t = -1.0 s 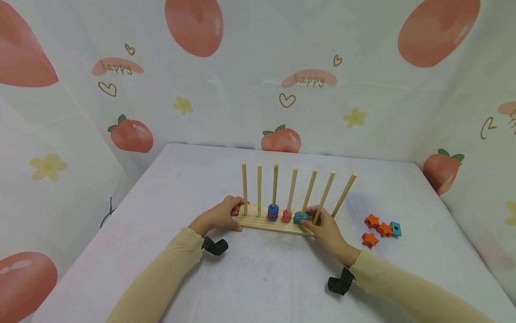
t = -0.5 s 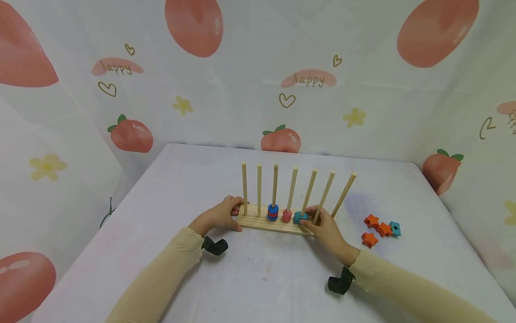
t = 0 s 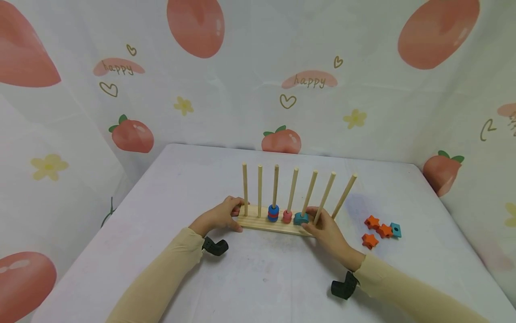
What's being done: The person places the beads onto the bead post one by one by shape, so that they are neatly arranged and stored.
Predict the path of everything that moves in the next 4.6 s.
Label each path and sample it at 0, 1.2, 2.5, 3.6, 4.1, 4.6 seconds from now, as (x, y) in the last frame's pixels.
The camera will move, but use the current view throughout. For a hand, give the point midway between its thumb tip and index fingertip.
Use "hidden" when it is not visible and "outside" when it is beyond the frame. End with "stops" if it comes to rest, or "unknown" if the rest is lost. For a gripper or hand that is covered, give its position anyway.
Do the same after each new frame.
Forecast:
teal wooden bead: (396, 231) (396, 231) (398, 227) (376, 171) (346, 164) (326, 163)
right hand: (303, 218) (399, 210) (396, 221) (380, 169) (345, 165) (326, 163)

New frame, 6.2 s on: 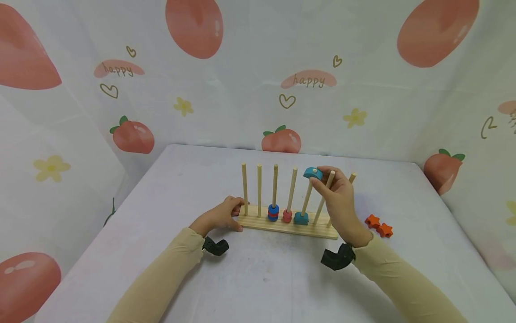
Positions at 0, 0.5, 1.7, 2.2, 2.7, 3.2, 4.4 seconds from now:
teal wooden bead: (313, 173) (306, 199) (302, 214) stops
right hand: (312, 175) (306, 199) (302, 215) (305, 215) (323, 224) (362, 218) (367, 241)

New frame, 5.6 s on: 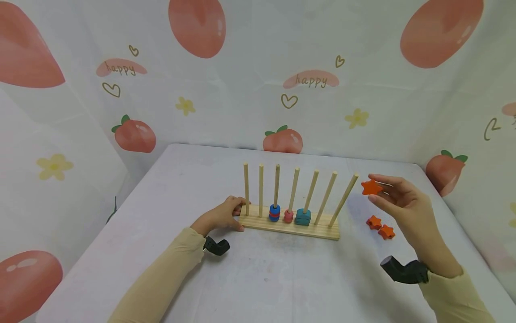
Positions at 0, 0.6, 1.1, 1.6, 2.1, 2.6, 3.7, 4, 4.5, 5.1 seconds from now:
orange star bead: (371, 188) (363, 168) (361, 162) (352, 161) (340, 167) (335, 172) (322, 206) (320, 214) (317, 220) (317, 220)
right hand: (370, 189) (367, 170) (360, 163) (349, 161) (335, 168) (331, 174) (320, 211) (319, 218) (317, 224) (316, 225)

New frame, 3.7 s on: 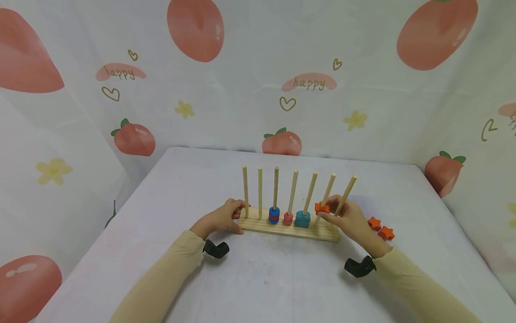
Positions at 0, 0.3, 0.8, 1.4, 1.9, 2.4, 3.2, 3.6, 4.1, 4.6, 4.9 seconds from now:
orange star bead: (322, 208) (319, 216) (317, 222) stops
orange star bead: (386, 233) (386, 233) (386, 233) (386, 233) (386, 233) (386, 233) (387, 232) (395, 214) (384, 189) (365, 163) (353, 160)
right hand: (319, 213) (318, 220) (316, 226) (316, 226) (337, 213) (383, 216) (385, 234) (391, 215) (378, 189) (362, 163) (349, 158)

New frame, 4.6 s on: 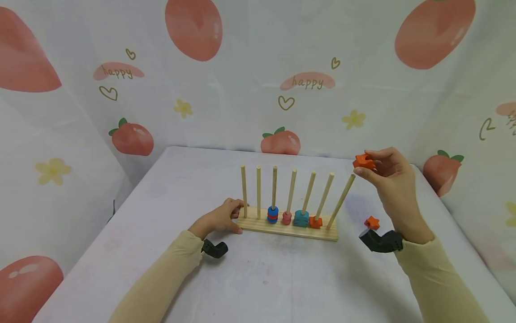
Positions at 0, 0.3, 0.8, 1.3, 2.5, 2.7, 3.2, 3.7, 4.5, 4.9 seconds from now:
orange star bead: (364, 162) (351, 159) (339, 166) (333, 172) (323, 201) (321, 207) (317, 215) stops
right hand: (360, 162) (348, 158) (336, 166) (330, 172) (320, 201) (317, 208) (315, 217) (315, 217) (340, 211) (361, 213)

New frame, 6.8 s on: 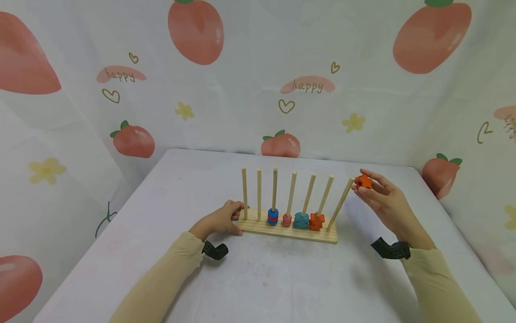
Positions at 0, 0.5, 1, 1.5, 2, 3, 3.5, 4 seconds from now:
orange star bead: (363, 182) (368, 166) (350, 164) (336, 169) (333, 173) (324, 198) (319, 211) hidden
right hand: (362, 180) (370, 161) (350, 161) (335, 169) (330, 173) (321, 200) (316, 213) unknown

